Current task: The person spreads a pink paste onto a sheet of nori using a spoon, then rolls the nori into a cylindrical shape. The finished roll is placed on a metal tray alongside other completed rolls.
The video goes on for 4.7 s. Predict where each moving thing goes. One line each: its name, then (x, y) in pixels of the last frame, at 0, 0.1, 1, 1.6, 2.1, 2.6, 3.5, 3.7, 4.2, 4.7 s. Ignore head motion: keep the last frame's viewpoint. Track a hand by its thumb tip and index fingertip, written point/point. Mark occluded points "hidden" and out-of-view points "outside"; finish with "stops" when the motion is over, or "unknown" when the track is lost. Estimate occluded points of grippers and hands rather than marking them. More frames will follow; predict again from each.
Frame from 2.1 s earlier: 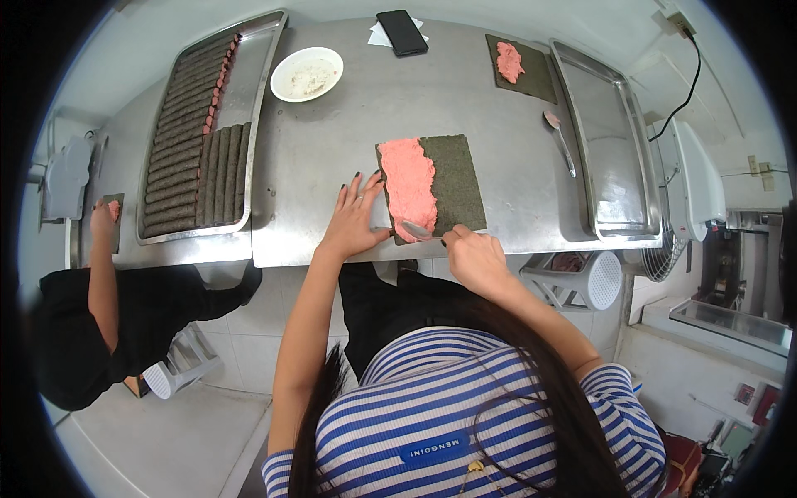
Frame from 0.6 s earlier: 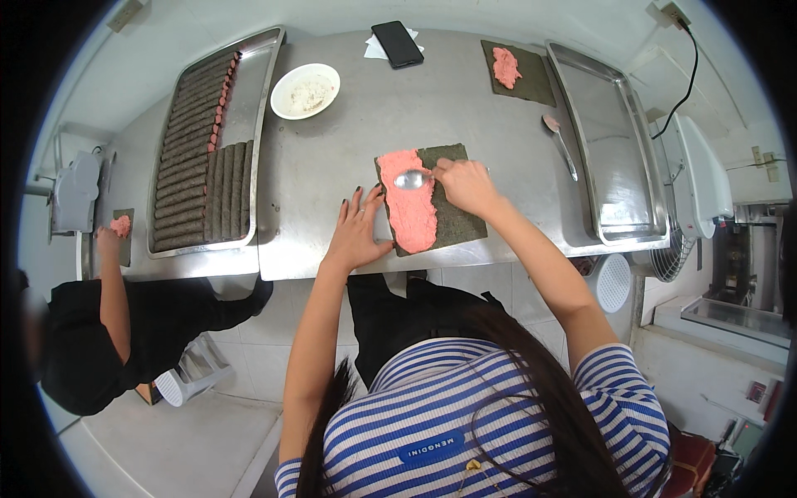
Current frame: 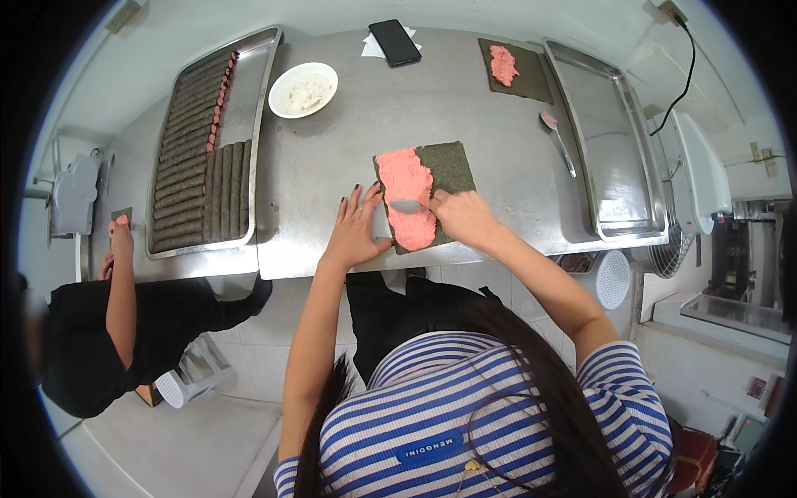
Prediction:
metal spoon: (428, 205) (432, 218) (436, 232) (440, 226) (437, 237) (430, 244) (433, 223) (428, 235) (436, 242) (418, 251)
left hand: (387, 242)/(379, 195) (387, 242)/(380, 194) (385, 242)/(380, 193) (386, 245)/(382, 196) (382, 243)/(387, 194) (373, 227)/(386, 196) (456, 172)/(448, 177) (456, 173)/(448, 178) (456, 175)/(453, 177) (454, 177)/(454, 173)
right hand: (441, 212)/(440, 207) (446, 226)/(445, 221) (451, 245)/(450, 240) (450, 241)/(451, 238) (448, 252)/(450, 247) (438, 262)/(440, 257) (439, 238)/(442, 233) (432, 251)/(436, 245) (443, 263)/(447, 258) (426, 271)/(427, 261)

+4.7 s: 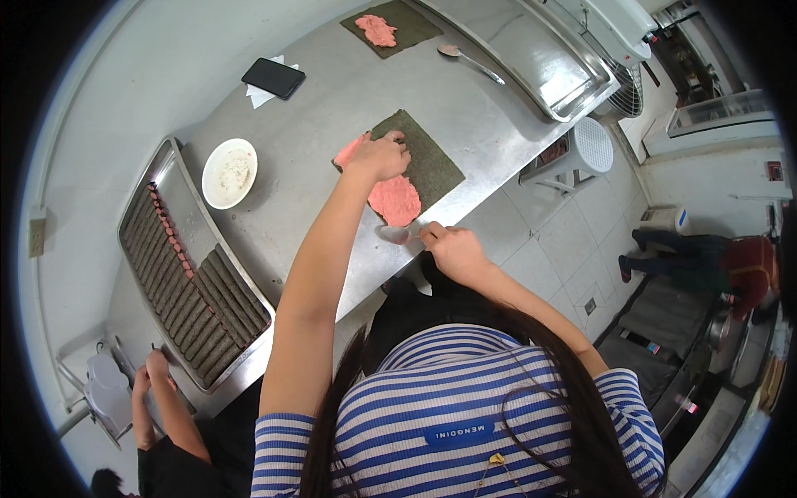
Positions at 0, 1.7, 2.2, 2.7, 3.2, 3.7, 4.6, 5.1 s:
metal spoon: (416, 235) (406, 158) (401, 172) (392, 177) (389, 160) (396, 142) (408, 149) (417, 167)
left hand: (403, 153)/(401, 149) (341, 162)/(333, 136) (357, 199)/(340, 173) stops
right hand: (434, 247)/(429, 238) (425, 162)/(405, 161) (418, 180)/(406, 176) (403, 189)/(403, 182) (400, 166)/(394, 158) (402, 152)/(403, 150) (416, 149)/(409, 147) (439, 165)/(424, 164)

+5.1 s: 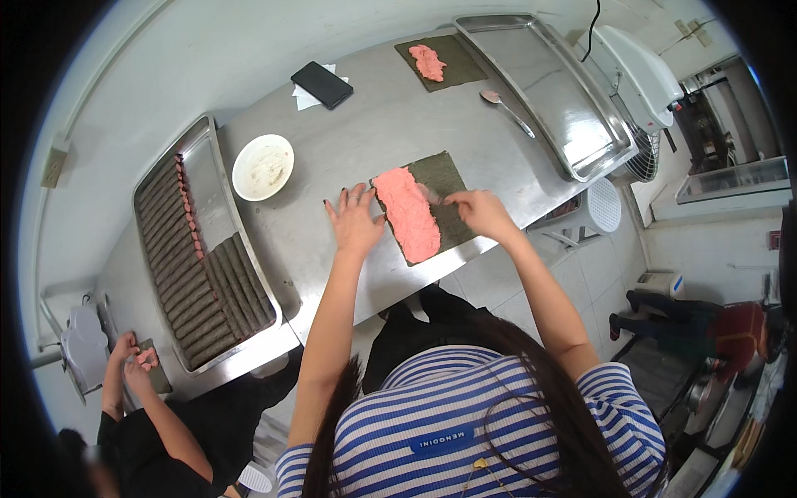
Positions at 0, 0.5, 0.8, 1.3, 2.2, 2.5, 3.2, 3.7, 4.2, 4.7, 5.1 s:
metal spoon: (445, 202) (456, 189) (427, 180) (421, 199) (421, 245) (420, 262) (408, 207) (387, 165) (381, 169) (395, 165) (391, 151)
nori sheet spread with pink paste: (426, 207) (427, 209) (403, 206) stops
left hand: (380, 218)/(372, 190) (481, 267)/(468, 227) (464, 265)/(447, 225) (468, 268)/(450, 227) (458, 249)/(452, 222) (462, 263)/(453, 224) (466, 269)/(454, 231) unknown
right hand: (465, 204)/(451, 200) (468, 197)/(455, 194) (440, 184)/(430, 184) (434, 202)/(425, 204) (436, 254)/(434, 237) (428, 278)/(428, 262) (426, 211)/(411, 205) (407, 172)/(388, 170) (389, 172)/(387, 170) (407, 167)/(400, 168) (405, 157)/(400, 154)

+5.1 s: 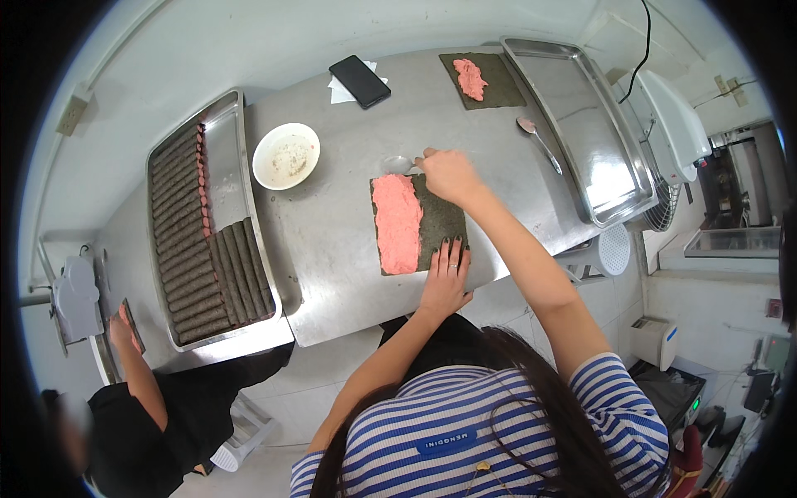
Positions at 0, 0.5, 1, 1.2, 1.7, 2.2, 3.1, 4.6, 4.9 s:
metal spoon: (417, 163) (412, 194) (422, 189) (422, 212) (409, 217) (417, 235) (422, 252) (433, 250) (442, 250)
right hand: (430, 171)/(426, 168) (421, 203)/(421, 201) (436, 201)/(425, 196) (432, 226)/(430, 222) (422, 227)/(420, 224) (430, 251)/(420, 244) (435, 261)/(427, 251) (441, 257)/(445, 255) (452, 259)/(453, 255)

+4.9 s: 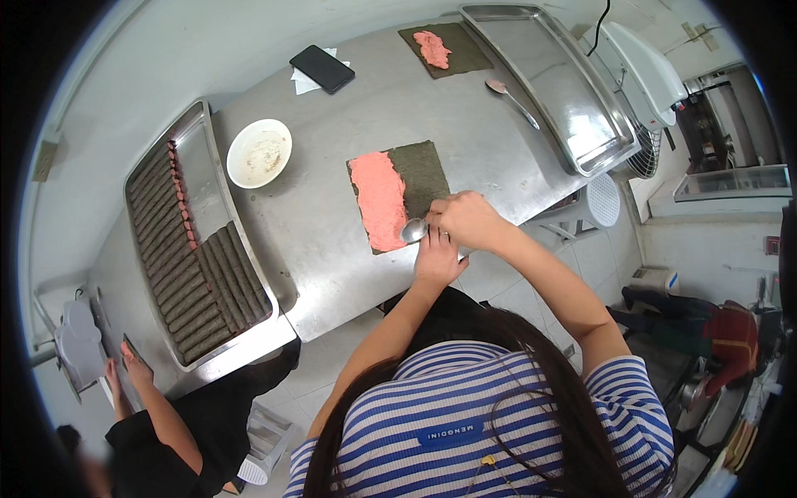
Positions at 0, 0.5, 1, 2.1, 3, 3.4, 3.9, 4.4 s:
metal spoon: (430, 220) (429, 211) (406, 219) (409, 193) (418, 147) (418, 181) (429, 238) (427, 199)
right hand: (441, 228)/(442, 224) (440, 220)/(436, 214) (419, 226)/(409, 216) (425, 197)/(413, 191) (434, 156)/(421, 151) (432, 191)/(422, 186) (439, 245)/(436, 243) (438, 214)/(433, 207)

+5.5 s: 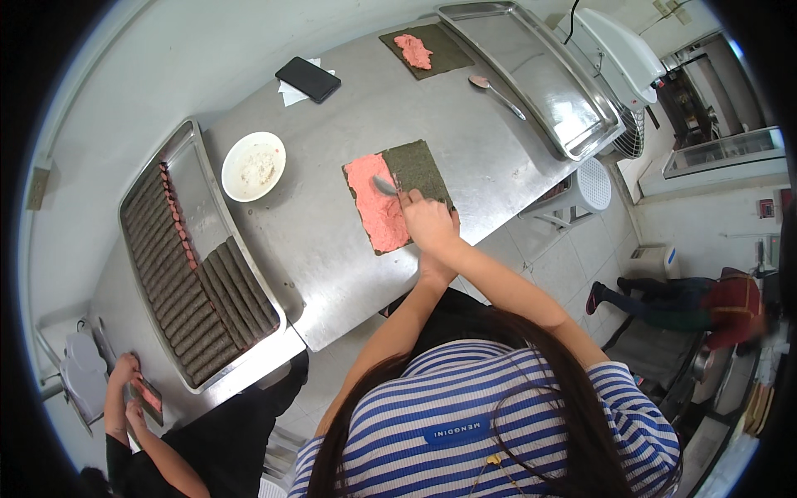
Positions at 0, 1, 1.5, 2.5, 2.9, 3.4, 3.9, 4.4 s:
metal spoon: (401, 194) (399, 169) (372, 181) (393, 141) (369, 140) (390, 138) (399, 171) (409, 184)
left hand: (464, 242)/(453, 212) (467, 245)/(459, 218) (464, 239)/(453, 211) (469, 257)/(456, 218) stops
right hand: (414, 211)/(411, 200) (407, 185)/(405, 174) (378, 198)/(378, 185) (404, 135)/(393, 139) (378, 131)/(372, 139) (399, 128)/(391, 135) (416, 170)/(402, 168) (430, 192)/(417, 179)

